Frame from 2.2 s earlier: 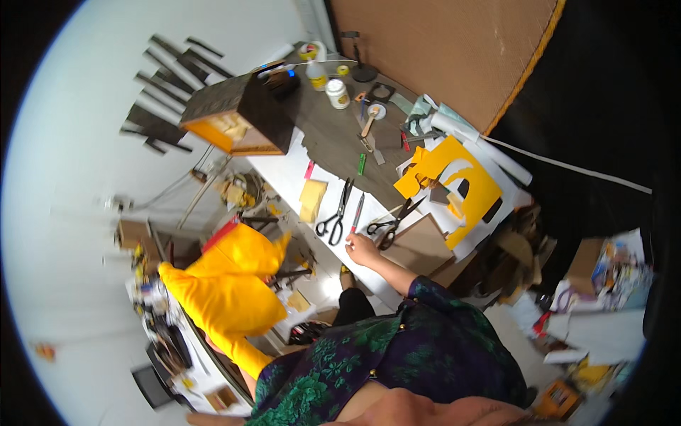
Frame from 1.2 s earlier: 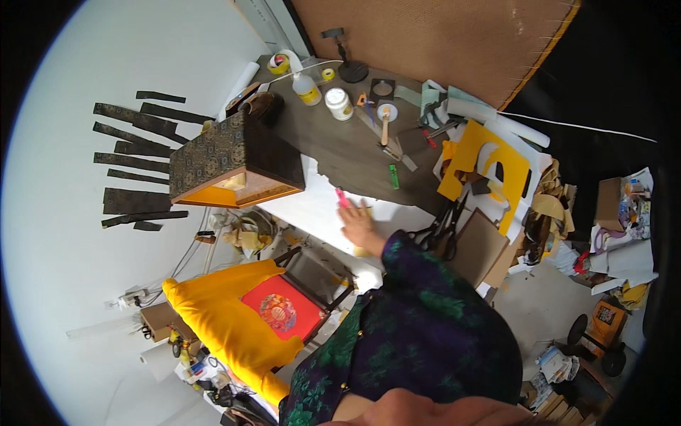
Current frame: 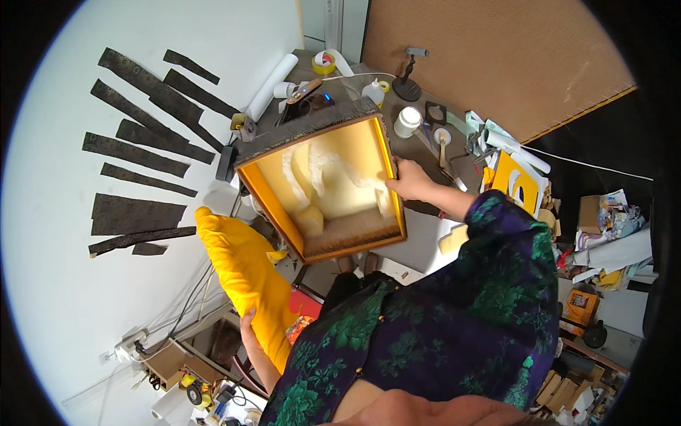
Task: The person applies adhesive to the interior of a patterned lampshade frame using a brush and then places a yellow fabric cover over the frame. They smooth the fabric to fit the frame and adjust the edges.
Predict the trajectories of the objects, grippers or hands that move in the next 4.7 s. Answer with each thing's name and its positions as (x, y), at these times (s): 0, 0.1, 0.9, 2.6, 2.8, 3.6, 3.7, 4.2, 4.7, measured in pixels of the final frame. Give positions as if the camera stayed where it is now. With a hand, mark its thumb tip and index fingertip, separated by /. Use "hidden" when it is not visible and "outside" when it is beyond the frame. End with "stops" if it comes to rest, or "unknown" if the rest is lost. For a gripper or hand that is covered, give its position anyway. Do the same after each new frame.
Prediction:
roll of yellow fabric: hidden hidden (226, 273) (570, 101) (577, 92) (643, 238) hidden (648, 242) (605, 262)
patterned box frame with yellow interior: (322, 186) (343, 199) (387, 207) (456, 298) stops
right hand: (386, 181)/(388, 163) (401, 191)/(404, 178) (425, 179)/(435, 162) unknown

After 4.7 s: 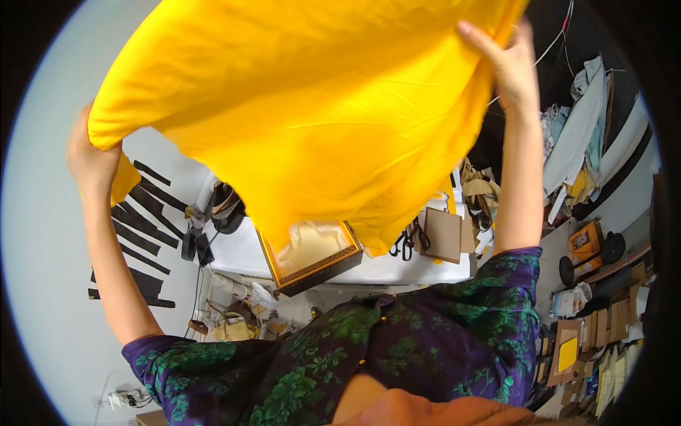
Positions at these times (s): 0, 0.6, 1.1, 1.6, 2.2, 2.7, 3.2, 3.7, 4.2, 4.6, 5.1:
roll of yellow fabric: (319, 101) (263, 128) (240, 204) (282, 228) (295, 224) (297, 225) (290, 226) (286, 219) (293, 223) (302, 222) (300, 222)
white glue jar: (305, 167) (305, 167) (305, 167) (305, 167) (305, 167) (305, 167) (302, 163) (300, 165) (292, 153) stops
left hand: (114, 121)/(104, 98) (118, 252)/(101, 250) (85, 301)/(69, 290) (160, 247)/(150, 238) (218, 229)/(215, 221) (226, 222)/(223, 212) (226, 221)/(224, 210) (226, 222)/(223, 214) (228, 222)/(225, 211) (231, 220)/(228, 210) (225, 225)/(222, 214)
right hand: (462, 26)/(492, 6) (438, 84)/(431, 90) (444, 200)/(449, 206) (406, 241)/(405, 247) (409, 264)/(411, 264) (354, 227)/(356, 217) (309, 164)/(313, 147) (304, 176)/(302, 153) (337, 175)/(342, 177) (369, 182)/(374, 180) (349, 187)/(356, 175)

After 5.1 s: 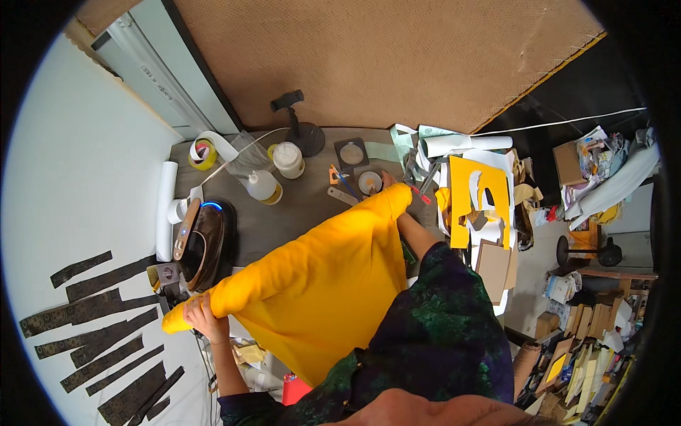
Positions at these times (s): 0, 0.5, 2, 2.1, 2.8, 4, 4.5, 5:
roll of yellow fabric: (319, 279) (313, 276) (331, 284) (331, 287) (334, 296) (343, 324) (335, 301) (328, 284)
small white glue dish: (370, 182) (352, 158) stops
wooden-handled glue brush: (372, 190) (361, 167) (367, 160) stops
left hand: (215, 302)/(206, 294) (215, 306)/(206, 295) (226, 275)/(217, 267) (229, 276)/(220, 269) (286, 331)/(297, 326) (286, 378)/(288, 372) (293, 364)/(296, 361) (260, 302)/(273, 299)
right hand: (372, 190)/(381, 171) (357, 172)/(368, 148) (391, 231)/(386, 231) (393, 234)/(387, 236) (410, 288)/(402, 288) (429, 317)/(426, 306) (417, 322)/(416, 309) (386, 245)/(377, 251)

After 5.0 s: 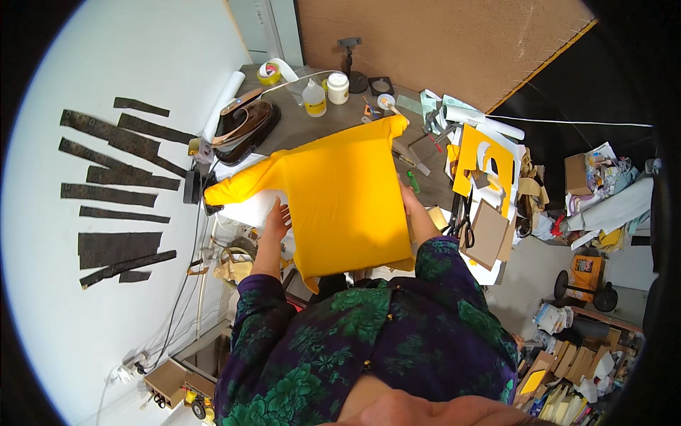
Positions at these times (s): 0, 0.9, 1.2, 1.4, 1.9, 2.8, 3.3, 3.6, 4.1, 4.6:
roll of yellow fabric: (340, 197) (342, 191) (340, 192) (341, 197) (350, 213) (344, 211) (348, 204) (345, 203) (347, 199) (351, 210)
left hand: (277, 195)/(287, 203) (249, 163)/(259, 159) (256, 203)/(264, 197) (266, 217)/(277, 214) (259, 254)/(266, 246) (279, 267)/(269, 259) (293, 178)/(282, 182) (287, 159)/(279, 167) (336, 253)/(337, 245) (326, 252)/(329, 244)
right hand: (398, 171)/(389, 182) (434, 135)/(435, 134) (436, 184)/(436, 186) (423, 208)/(422, 209) (434, 237)/(424, 233) (420, 230)/(424, 228) (391, 167)/(399, 170) (391, 152)/(399, 157) (366, 250)/(364, 242) (372, 242)/(372, 238)

